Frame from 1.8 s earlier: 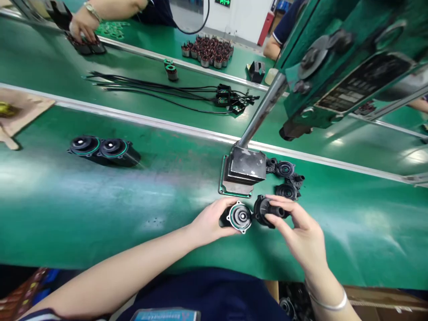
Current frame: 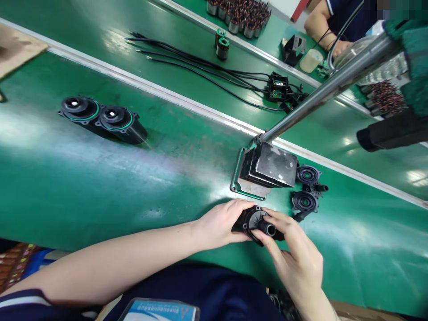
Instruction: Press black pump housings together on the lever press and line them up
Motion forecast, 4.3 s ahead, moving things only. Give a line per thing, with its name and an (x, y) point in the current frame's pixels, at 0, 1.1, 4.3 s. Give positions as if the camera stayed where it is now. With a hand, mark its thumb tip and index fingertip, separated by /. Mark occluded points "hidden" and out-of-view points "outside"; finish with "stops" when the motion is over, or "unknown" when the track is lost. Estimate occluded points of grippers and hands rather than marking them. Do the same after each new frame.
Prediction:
black pump housing with green seal: (243, 222) hidden (405, 262)
black pump cover with spout: (261, 226) hidden (427, 267)
left hand: (253, 240)/(256, 207) (283, 220)/(308, 187) (144, 134)/(148, 111)

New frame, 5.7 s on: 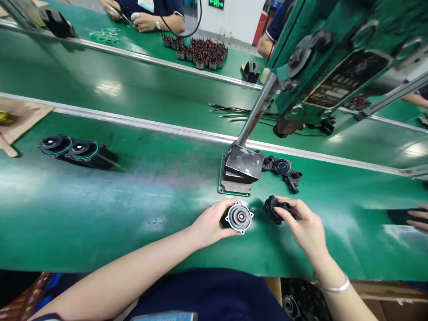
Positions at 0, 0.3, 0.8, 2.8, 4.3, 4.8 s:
black pump housing with green seal: (237, 218) (226, 214) (221, 212) (270, 159) (260, 161) (268, 166)
black pump cover with spout: (276, 210) (249, 217) (249, 220) (254, 147) (258, 147) (254, 148)
left hand: (241, 235)/(238, 203) (240, 235)/(239, 202) (240, 233)/(239, 202) (266, 172)/(262, 140) (264, 173)/(264, 140) (261, 176)/(263, 143)
right hand: (274, 212)/(277, 205) (243, 222)/(248, 211) (241, 223)/(244, 210) unknown

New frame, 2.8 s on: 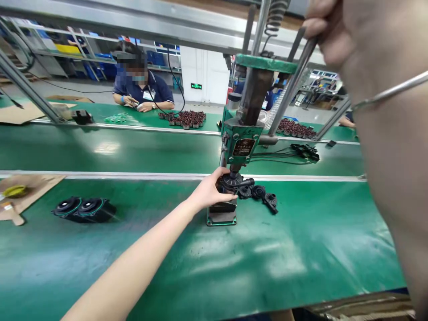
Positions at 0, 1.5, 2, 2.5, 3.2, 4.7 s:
black pump housing with green seal: (226, 188) (226, 190) (226, 192) (233, 232) (335, 219) hidden
black pump housing with green seal: (95, 210) (95, 210) (95, 210) (95, 210) (95, 210) (112, 215)
black pump cover with spout: (232, 180) (234, 181) (232, 183) (241, 219) (347, 215) hidden
black pump cover with spout: (270, 202) (270, 202) (270, 202) (270, 202) (270, 202) (272, 231)
left hand: (236, 198)/(230, 176) (236, 199)/(231, 175) (233, 202)/(230, 178) (242, 236)/(240, 209) (229, 212)/(239, 190) (113, 224)/(126, 203)

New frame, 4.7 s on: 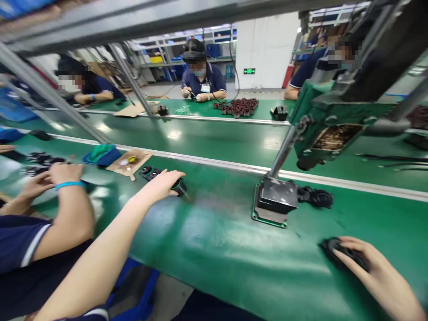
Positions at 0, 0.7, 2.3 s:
black pump housing with green seal: (178, 186) (272, 248) (271, 250)
black pump cover with spout: (338, 251) (290, 248) (284, 250)
left hand: (179, 193)/(187, 179) (281, 271)/(274, 227) (280, 268)/(286, 246)
right hand: (336, 258)/(339, 247) (295, 252)/(298, 243) (279, 256)/(287, 242)

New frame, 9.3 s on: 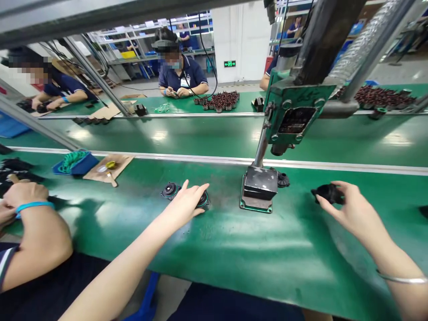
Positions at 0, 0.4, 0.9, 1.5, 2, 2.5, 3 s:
black pump housing with green seal: (202, 200) (253, 229) (263, 231) (258, 233) (260, 234) (261, 235) (257, 235)
black pump cover with spout: (328, 193) (303, 228) (298, 223) (266, 228) stops
left hand: (201, 211)/(209, 187) (254, 247)/(259, 211) (266, 247)/(260, 213) (265, 245)/(261, 213) (265, 245)/(260, 213) (265, 246)/(261, 213) (263, 245)/(265, 220)
right hand: (316, 200)/(332, 182) (303, 230)/(301, 219) (292, 220)/(303, 218) (258, 231)/(267, 221) stops

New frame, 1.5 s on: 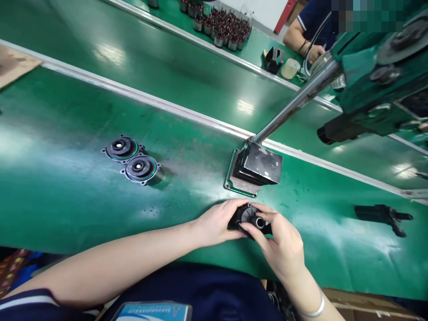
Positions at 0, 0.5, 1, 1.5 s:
left hand: (247, 237)/(251, 202) (248, 237)/(250, 203) (247, 237)/(250, 203) (244, 235)/(255, 212)

